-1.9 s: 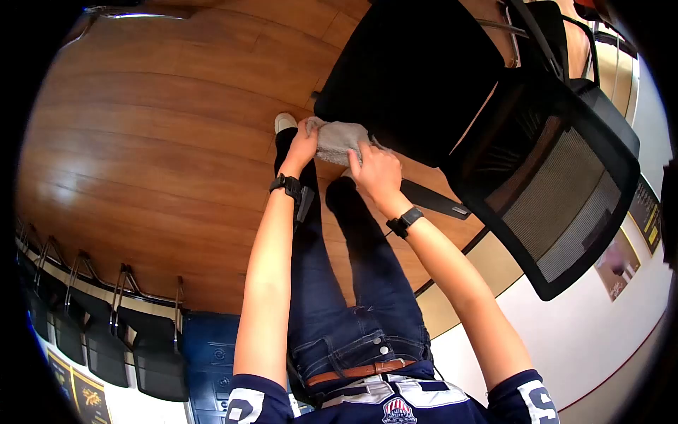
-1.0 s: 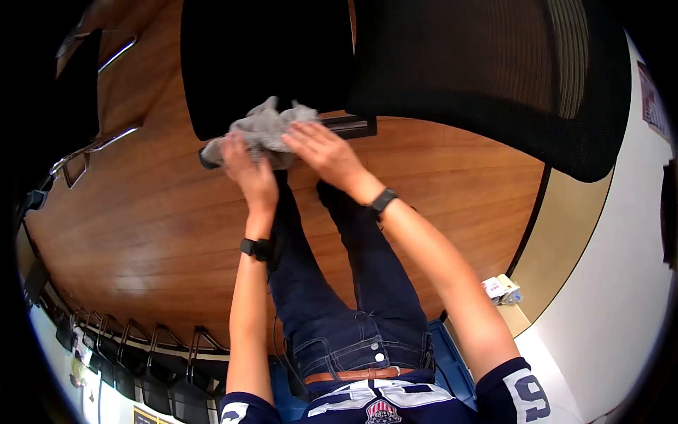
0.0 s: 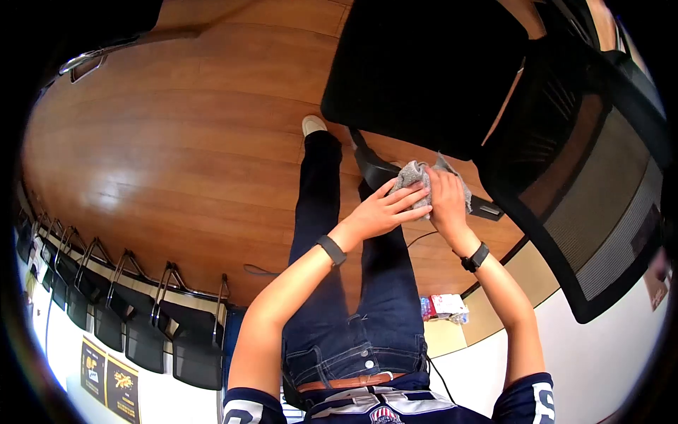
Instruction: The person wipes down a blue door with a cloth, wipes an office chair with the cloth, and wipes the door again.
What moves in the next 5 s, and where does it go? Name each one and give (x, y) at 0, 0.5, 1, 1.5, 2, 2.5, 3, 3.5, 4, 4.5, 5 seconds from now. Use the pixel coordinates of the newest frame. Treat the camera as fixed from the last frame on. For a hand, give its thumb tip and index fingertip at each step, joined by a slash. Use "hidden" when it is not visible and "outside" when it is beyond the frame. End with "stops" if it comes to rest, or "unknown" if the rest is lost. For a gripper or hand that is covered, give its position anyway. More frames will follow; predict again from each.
gray cleaning cloth: (424, 182) (374, 164) (381, 148) (443, 167) (482, 200) (458, 193) (384, 189) (368, 174) (388, 176) (445, 271) (405, 334)
left hand: (403, 212)/(429, 208) (340, 174)/(358, 141) (350, 149)/(350, 123) (428, 179)/(439, 153) (468, 213)/(484, 191) (439, 207)/(452, 186) (347, 200)/(355, 176) (323, 196)/(327, 189) (379, 183)/(387, 171) (436, 260)/(433, 259) (401, 323)/(401, 315)
right hand: (431, 194)/(429, 167) (379, 168)/(383, 143) (366, 148)/(371, 128) (457, 187)/(457, 167) (493, 225)/(495, 208) (441, 200)/(456, 179) (374, 201)/(376, 168) (341, 194)/(338, 179) (402, 207)/(400, 194) (457, 292)/(455, 279) (405, 355)/(407, 347)

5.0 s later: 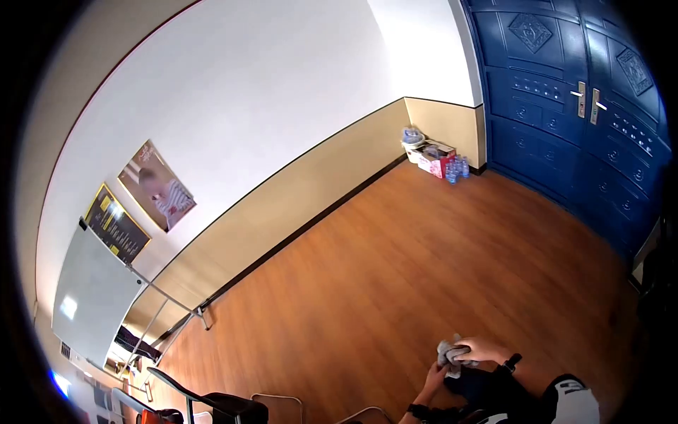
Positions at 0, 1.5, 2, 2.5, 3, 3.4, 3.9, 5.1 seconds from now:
gray cleaning cloth: (451, 357) (518, 172) (563, 138) (558, 84) (565, 44) (563, 25) (554, 22) (489, 16)
left hand: (450, 362)/(449, 361) (505, 172)/(506, 168) (553, 125)/(553, 124) (541, 77)/(541, 76) (548, 31)/(547, 33) (550, 5)/outside (550, 14)/(546, 6) (478, 8)/(473, 1)
right hand: (457, 358)/(457, 345) (526, 171)/(530, 172) (578, 151)/(580, 149) (574, 87)/(574, 84) (579, 33)/(582, 33) (568, 7)/(569, 4) (559, 16)/(553, 7) (484, 5)/(483, 1)

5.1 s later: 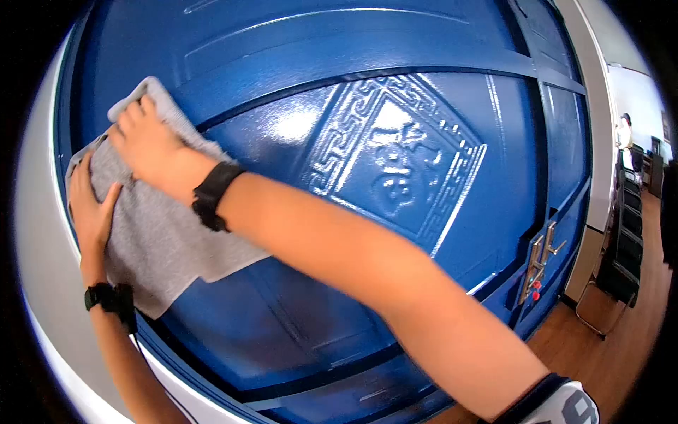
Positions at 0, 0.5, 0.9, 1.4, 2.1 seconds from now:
gray cleaning cloth: (159, 207) (156, 207) (299, 142) (477, 101) (551, 114)
left hand: (109, 182)/(86, 154) (118, 181)/(97, 152) (234, 109)/(206, 70) (453, 68)/(437, 31) (541, 55)/(538, 5)
right hand: (125, 148)/(120, 128) (130, 143)/(129, 126) (291, 97)/(285, 53) (474, 73)/(474, 39) (565, 50)/(562, 18)

